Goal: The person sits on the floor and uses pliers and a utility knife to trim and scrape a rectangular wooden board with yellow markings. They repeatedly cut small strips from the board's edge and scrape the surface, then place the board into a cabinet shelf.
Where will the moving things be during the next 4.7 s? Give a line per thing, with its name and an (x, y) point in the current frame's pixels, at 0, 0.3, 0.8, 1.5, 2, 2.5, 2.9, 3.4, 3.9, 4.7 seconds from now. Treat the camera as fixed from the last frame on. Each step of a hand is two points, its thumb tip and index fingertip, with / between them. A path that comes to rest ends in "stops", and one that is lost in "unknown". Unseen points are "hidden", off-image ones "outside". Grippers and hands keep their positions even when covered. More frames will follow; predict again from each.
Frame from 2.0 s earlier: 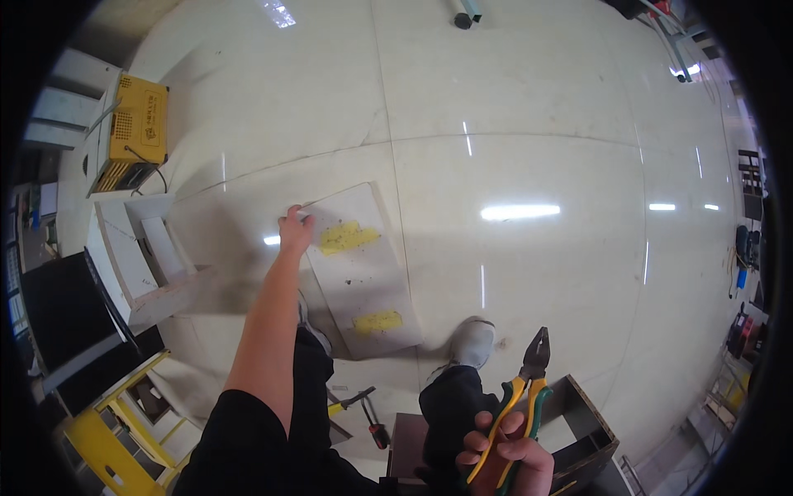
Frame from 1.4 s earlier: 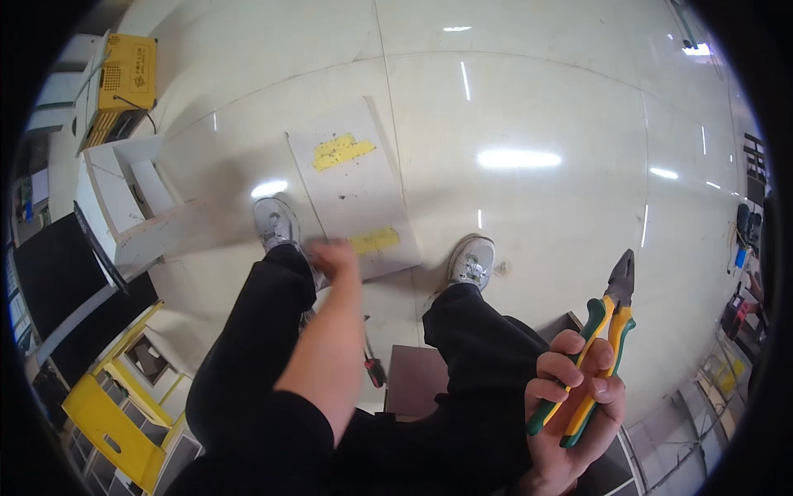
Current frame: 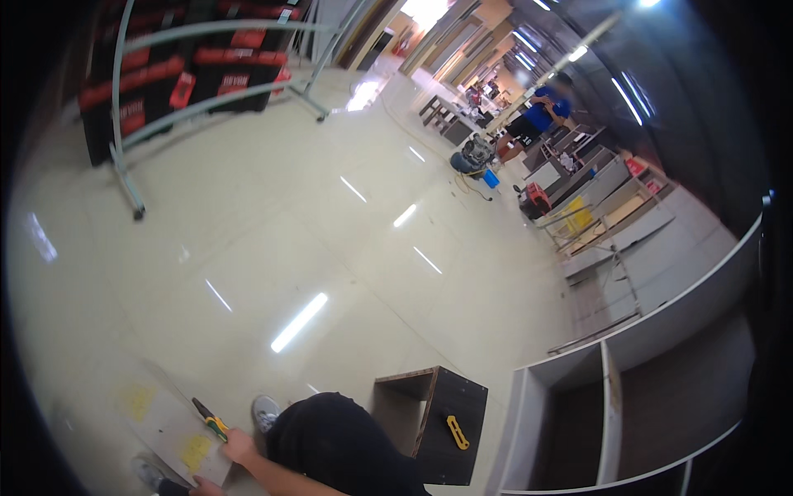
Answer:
wooden board with yellow patches: (167, 428) (159, 438) outside outside outside (141, 486) (145, 487) (133, 480) (129, 473) (135, 406)
green and yellow pliers: (214, 423) (203, 432) (224, 465) (270, 493) outside outside outside outside outside outside
small strip of edge banding: hidden hidden hidden hidden hidden hidden hidden outside outside (183, 490)
left hand: (193, 471)/(194, 487) (129, 459)/(126, 464) (164, 456)/(119, 454) (151, 457)/(114, 452) (147, 462)/(111, 456) (145, 477)/(118, 478) (148, 480)/(121, 471) (107, 468)/(88, 457) (110, 459)/(85, 444) (145, 458)/(143, 456)
right hand: (225, 443)/(222, 435) (192, 453)/(196, 455) (214, 474)/(215, 476) outside outside outside outside outside outside outside

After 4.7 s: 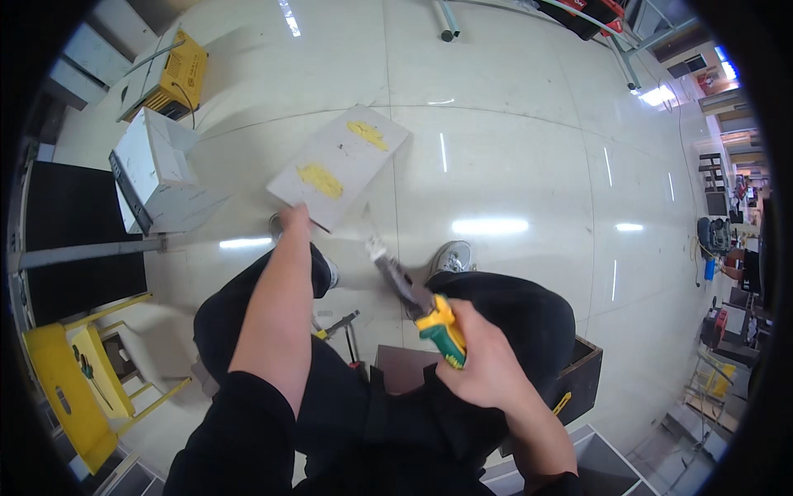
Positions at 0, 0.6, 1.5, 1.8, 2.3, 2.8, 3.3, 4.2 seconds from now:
wooden board with yellow patches: (341, 159) (369, 177) stops
green and yellow pliers: (431, 316) (433, 263) (454, 315) (449, 314) (459, 300) (447, 307) (444, 312) (422, 271)
small strip of edge banding: (373, 239) (393, 162) (356, 274) (362, 254) (346, 277) (341, 283) (358, 272) (361, 205)
left hand: (303, 201)/(301, 199) (387, 96)/(414, 124) (371, 301)/(336, 261) (359, 277)/(347, 225) (357, 279)/(336, 273) (336, 291)/(338, 284) (358, 285)/(350, 263) (376, 205)/(365, 196)
right hand: (445, 359)/(445, 306) (433, 299)/(443, 245) (472, 326)/(475, 286) (460, 338)/(460, 295) (485, 310)/(492, 270) (465, 319)/(473, 270) (456, 325)/(469, 274) (441, 320)/(449, 273)

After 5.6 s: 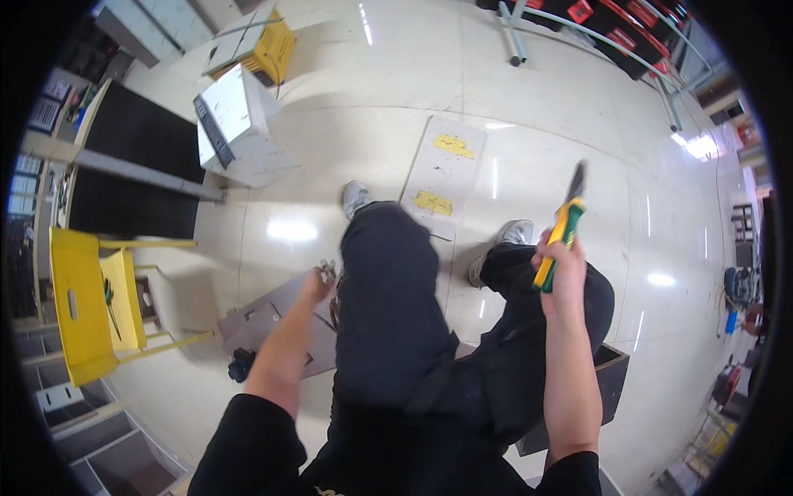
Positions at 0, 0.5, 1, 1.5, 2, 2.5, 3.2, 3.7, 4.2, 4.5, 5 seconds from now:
wooden board with yellow patches: (444, 172) (444, 172) (444, 172) (444, 172) (444, 172) (444, 172) (444, 172) (443, 182) (445, 187) (448, 182) (432, 204)
green and yellow pliers: (567, 216) (565, 229) (531, 278) (525, 276) (526, 271) stops
yellow-handled chisel: hidden (397, 291) (367, 316) (408, 281) (368, 297) (470, 236) (521, 176) (527, 205) (526, 206) (528, 205) (551, 166)
left hand: (331, 281)/(321, 272) (409, 156)/(407, 155) (368, 321)/(364, 317) (404, 293)/(403, 299) (364, 307)/(356, 305) (454, 242)/(463, 246) (503, 190)/(502, 191) (469, 134)/(467, 123) (482, 162)/(477, 140) (485, 156)/(481, 142) (432, 190)/(440, 176)
right hand: (548, 245)/(550, 228) (553, 248)/(559, 252) (515, 299)/(530, 298) (520, 290)/(532, 289) (523, 291)/(531, 291) (517, 260)/(519, 257) (499, 218)/(497, 207) (509, 224)/(508, 224) (508, 224)/(507, 223) (508, 223)/(507, 222) (532, 203)/(529, 196)

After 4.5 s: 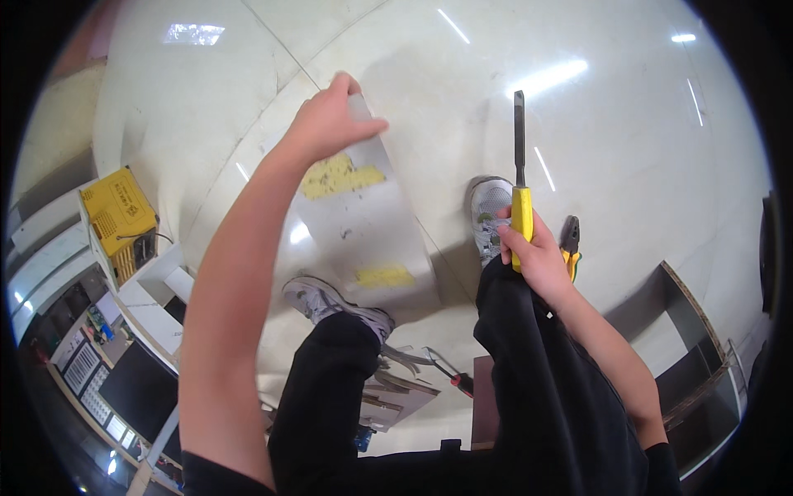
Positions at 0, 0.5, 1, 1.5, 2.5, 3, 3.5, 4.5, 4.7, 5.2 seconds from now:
wooden board with yellow patches: (362, 223) (353, 355) (262, 438) outside outside outside (368, 422) (386, 472) (382, 474) (385, 483)
yellow-handled chisel: (522, 186) (538, 297) hidden hidden hidden hidden hidden outside outside outside
left hand: (377, 127)/(351, 100) (322, 401)/(312, 375) outside/(186, 494) outside/(209, 465) outside outside/(269, 472) (326, 428)/(276, 408) (344, 428)/(338, 397) (345, 429)/(343, 395) (352, 439)/(350, 396)
right hand: (502, 228)/(500, 217) (527, 255)/(513, 212) unknown

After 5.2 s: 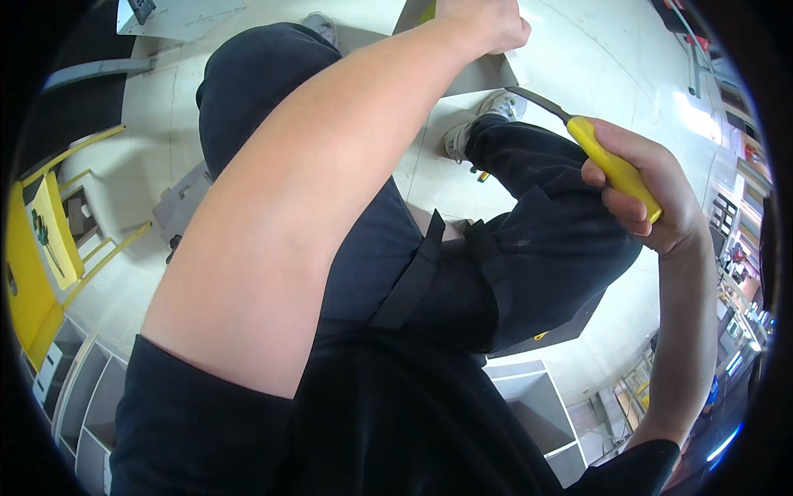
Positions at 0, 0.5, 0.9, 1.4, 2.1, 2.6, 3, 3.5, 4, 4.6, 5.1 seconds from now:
wooden board with yellow patches: (477, 64) (462, 68) (444, 47) (434, 116) (417, 98) (436, 79) (424, 145) (420, 131) (426, 131) (430, 134) (422, 136)
yellow-handled chisel: (580, 128) (570, 140) (520, 179) (480, 249) (480, 243) (498, 210) (520, 247) (531, 244) (528, 243) (525, 275) (534, 246)
left hand: (515, 16)/(492, 17) (522, 17)/(490, 17) (472, 77)/(477, 48) (405, 154)/(445, 132) (405, 152)/(430, 143) (410, 125)/(448, 108) (412, 190)/(441, 168) (413, 184)/(447, 162) (432, 172)/(448, 160) (438, 173)/(449, 164) (432, 185)/(446, 169)
right hand: (607, 121)/(587, 151) (587, 132)/(563, 141) (524, 203)/(509, 165) (488, 274)/(465, 240) (490, 268)/(470, 232) (514, 230)/(481, 196) (539, 266)/(504, 236) (551, 258)/(513, 235) (551, 255)/(512, 236) (547, 268)/(495, 275) (554, 255)/(510, 237)

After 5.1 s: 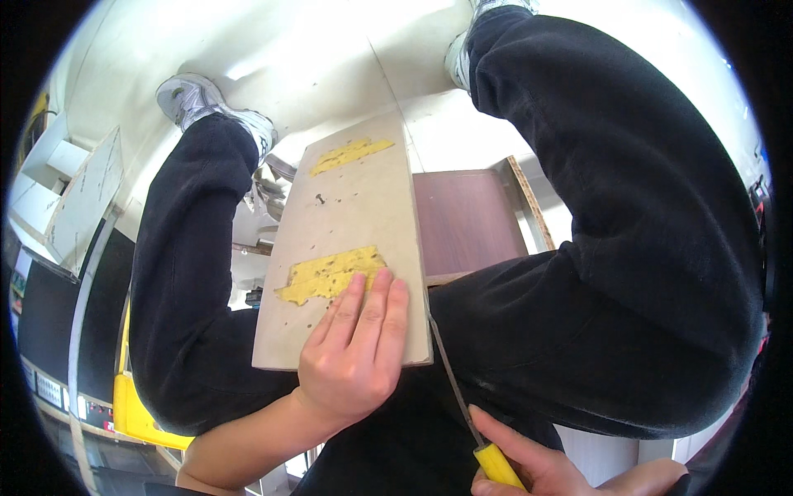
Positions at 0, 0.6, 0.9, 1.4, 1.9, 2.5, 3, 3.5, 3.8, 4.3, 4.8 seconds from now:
wooden board with yellow patches: (344, 238) (348, 242) (352, 245) (352, 248) (350, 245) (354, 247) (351, 247) (358, 248) (351, 234) (346, 246) (356, 240)
yellow-handled chisel: (483, 446) (469, 438) (461, 433) (480, 438) (460, 441) (463, 437) (458, 434) (465, 429) (438, 430) (469, 430) (474, 430)
left hand: (384, 323)/(395, 285) (352, 323)/(371, 262) (357, 329)/(380, 269) (373, 323)/(394, 277) (388, 314)/(398, 282) (387, 316)/(400, 281) (394, 317)/(402, 284) (395, 316)/(406, 284) (356, 311)/(363, 258) (387, 323)/(400, 288) (401, 334)/(412, 314)
right hand: (476, 487)/(473, 410) (469, 480)/(468, 400) (457, 472)/(459, 399) (477, 466)/(478, 395) (451, 482)/(453, 410) (449, 477)/(458, 397) (441, 468)/(454, 391) (465, 470)/(472, 410) (440, 471)/(449, 406) (470, 470)/(477, 407) (474, 461)/(474, 407)

